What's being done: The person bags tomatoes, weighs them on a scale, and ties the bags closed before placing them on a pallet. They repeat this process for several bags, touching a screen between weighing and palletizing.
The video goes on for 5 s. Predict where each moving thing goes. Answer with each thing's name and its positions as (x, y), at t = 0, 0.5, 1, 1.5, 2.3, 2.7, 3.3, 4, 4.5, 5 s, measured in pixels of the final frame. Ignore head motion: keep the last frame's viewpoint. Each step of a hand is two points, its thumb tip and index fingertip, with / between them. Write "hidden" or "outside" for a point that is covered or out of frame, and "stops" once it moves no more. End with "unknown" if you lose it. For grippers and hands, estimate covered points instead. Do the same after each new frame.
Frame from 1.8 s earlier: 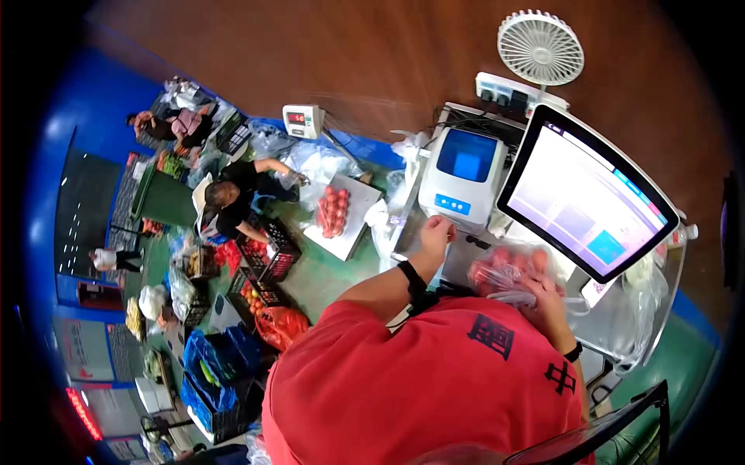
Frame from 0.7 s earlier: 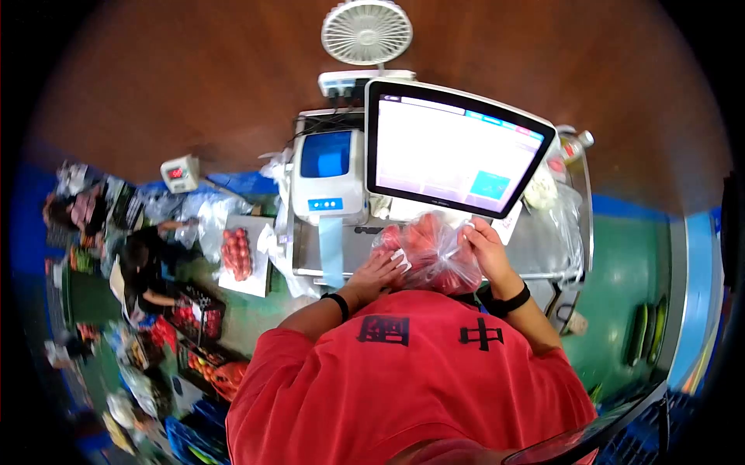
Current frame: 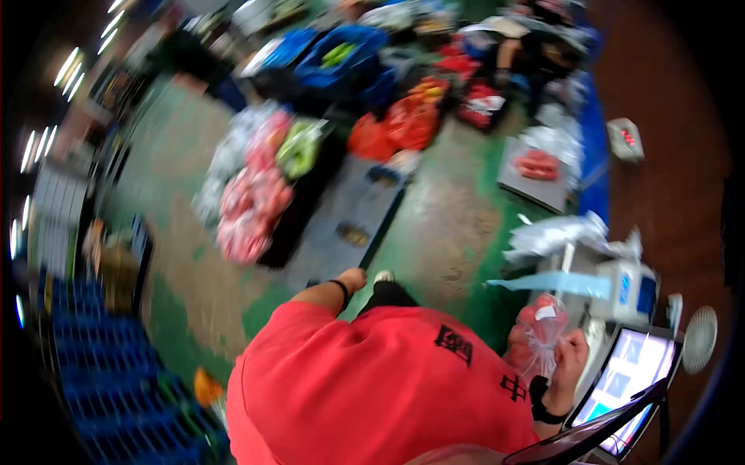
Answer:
clear bag of tomatoes: (538, 335) (304, 192) (219, 160) (262, 133) hidden hidden hidden hidden hidden hidden
clear bag of tomatoes: (537, 165) (537, 165) (537, 165) (537, 165) (537, 165) (537, 165) (537, 165) (561, 140) (552, 122) (546, 197)
small white label sticker: (545, 312) (291, 168) (213, 146) hidden hidden hidden hidden hidden hidden hidden
left hand: (364, 280)/(362, 281) (285, 300)/(289, 298) (324, 362)/(327, 364) (314, 147)/(315, 143) (600, 133)/(606, 131) (619, 156)/(626, 145) (542, 148)/(531, 141) (555, 133)/(555, 137) (569, 80)/(571, 84) (562, 144)/(558, 142)
right hand: (562, 334)/(563, 344) (318, 177)/(323, 181) (235, 140)/(237, 138) (452, 70)/(452, 78) (669, 94)/(665, 92) (659, 145)/(655, 149) (575, 184)/(575, 185) (564, 175)/(563, 178) (569, 156)/(565, 156) (567, 207)/(561, 211)

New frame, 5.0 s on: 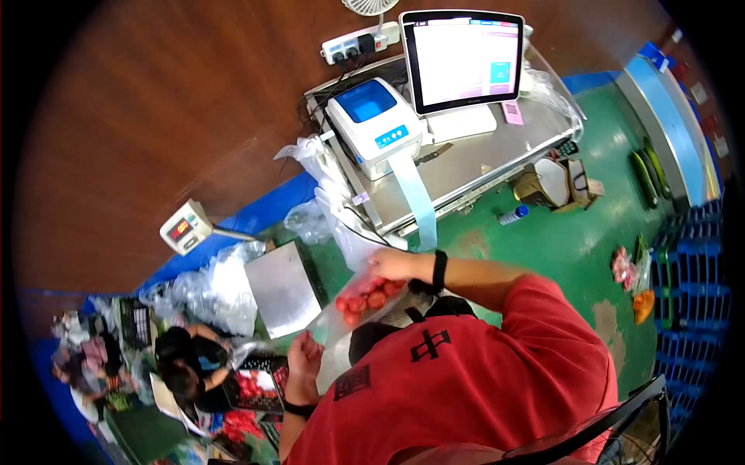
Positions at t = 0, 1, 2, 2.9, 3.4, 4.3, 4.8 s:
clear bag of tomatoes: (367, 299) (203, 296) (575, 226) (492, 151) (520, 130) (546, 60) (546, 60)
left hand: (306, 331)/(309, 337) (191, 365)/(195, 353) (516, 208)/(514, 167) (448, 146)/(451, 155) (506, 116)/(502, 106) (641, 83)/(648, 63) (405, 132)/(409, 133)
right hand: (370, 275)/(376, 276) (171, 241)/(174, 232) (618, 201)/(617, 187) (530, 124)/(532, 123) (515, 101)/(511, 102) (524, 88)/(522, 80) (491, 98)/(486, 90)

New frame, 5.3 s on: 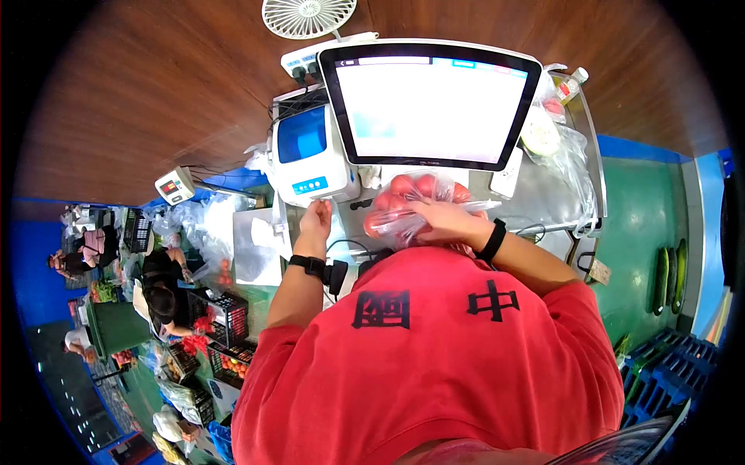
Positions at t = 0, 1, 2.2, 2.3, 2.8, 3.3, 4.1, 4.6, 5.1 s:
clear bag of tomatoes: (417, 209) (418, 217) outside outside outside outside outside hidden hidden
left hand: (317, 197)/(319, 198) (405, 239)/(396, 197) (475, 434)/(477, 432) (486, 431)/(487, 431) (507, 409)/(508, 408) (473, 412)/(473, 409) outside (318, 442)/(306, 431) (318, 405)/(317, 402)
right hand: (421, 226)/(409, 206) (464, 194)/(463, 211) (354, 455)/(363, 452) outside outside outside outside (258, 435)/(257, 434) (268, 190)/(272, 187)

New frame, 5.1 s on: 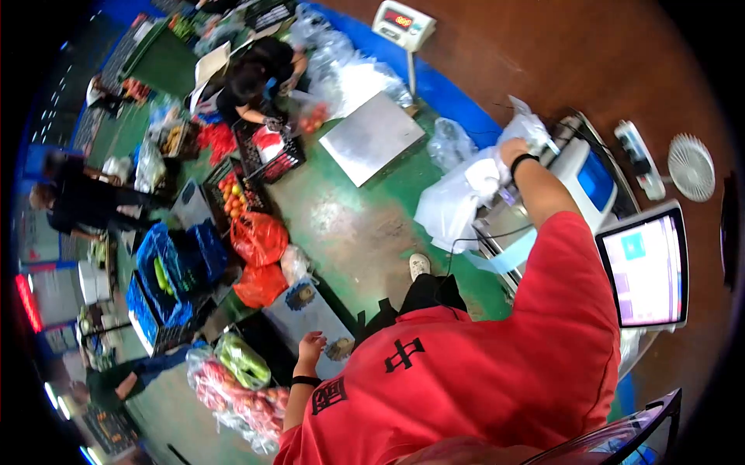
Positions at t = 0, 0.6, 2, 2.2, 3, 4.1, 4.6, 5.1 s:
empty clear plastic bag: hidden hidden (266, 159) (282, 144) (342, 123) (312, 201) (295, 207) (298, 185)
empty clear plastic bag: hidden hidden hidden (449, 99) (317, 77) (312, 179) (299, 187) (299, 166)
left hand: (322, 336)/(321, 330) (314, 308)/(311, 302) (231, 135)/(232, 132) (284, 109)/(292, 101) (297, 105)/(297, 108) (258, 166)/(255, 167) (270, 179)/(268, 179) (277, 163)/(276, 162)
right hand: (505, 148)/(506, 148) (475, 146)/(476, 146) (512, 141)/(520, 151) (439, 105)/(439, 111) (318, 85)/(316, 90) (428, 131)/(444, 138) (541, 167)/(556, 183) (529, 151)/(538, 160)

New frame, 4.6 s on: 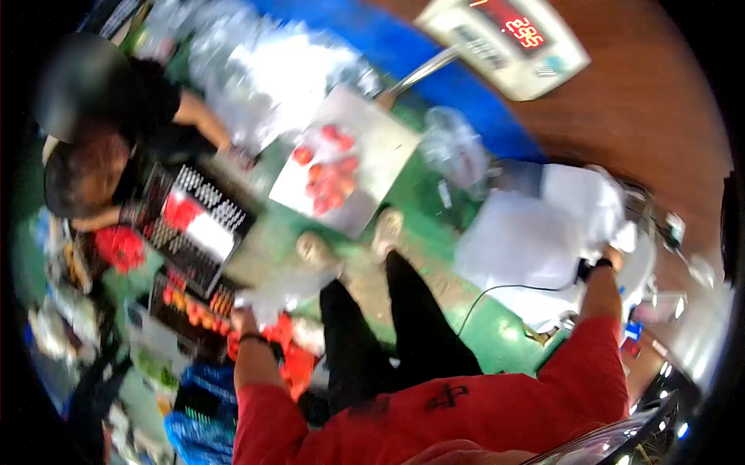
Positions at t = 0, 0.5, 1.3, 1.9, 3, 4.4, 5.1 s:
clear bag of tomatoes: (327, 170) (327, 170) (327, 170) (327, 170) (327, 174) (394, 366) (449, 370)
empty clear plastic bag: (285, 293) (269, 262) stops
empty clear plastic bag: (293, 288) (272, 258) (400, 246) (361, 232) (262, 271) hidden hidden
left hand: (249, 301)/(245, 302) (240, 270)/(237, 269) (376, 259)/(379, 258) (371, 255)/(366, 257) (254, 312)/(251, 317) (367, 457)/(373, 461) (426, 429)/(427, 432)
right hand: (602, 233)/(609, 245) (606, 236)/(610, 243) (496, 137)/(505, 123) (435, 190)/(435, 189) (291, 146)/(299, 122) outside (525, 436)/(523, 435)

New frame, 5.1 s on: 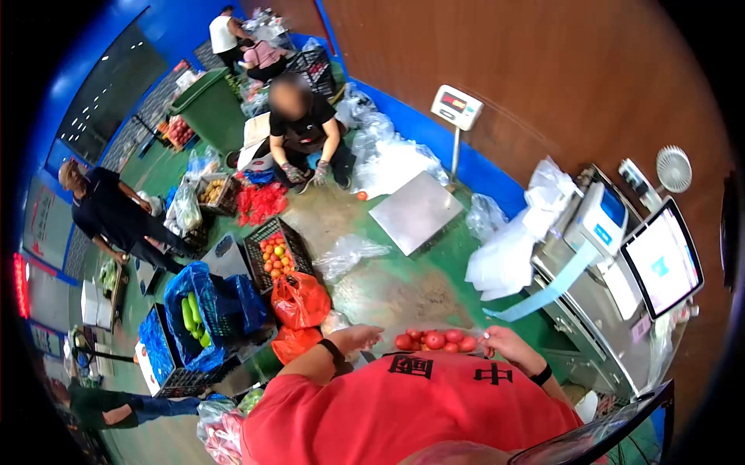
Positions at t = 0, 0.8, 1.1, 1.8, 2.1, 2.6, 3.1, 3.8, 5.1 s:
clear bag of tomatoes: (434, 341) (586, 352) (621, 324) (601, 308) (599, 307) (612, 315) (594, 307) (589, 303) (602, 310)
left hand: (382, 326)/(380, 340) (601, 337)/(609, 329) (652, 313)/(667, 298) (624, 287)/(618, 295) (618, 279)/(619, 287) (644, 299)/(643, 296) (603, 299)/(601, 301) (589, 275)/(588, 278) (599, 295)/(606, 280)
right hand: (484, 338)/(482, 342) (639, 382)/(644, 366) (675, 334)/(675, 322) (648, 317)/(650, 317) (642, 323)/(641, 324) (648, 304)/(647, 302) (634, 318)/(632, 319) (626, 303)/(624, 303) (650, 308)/(648, 314)

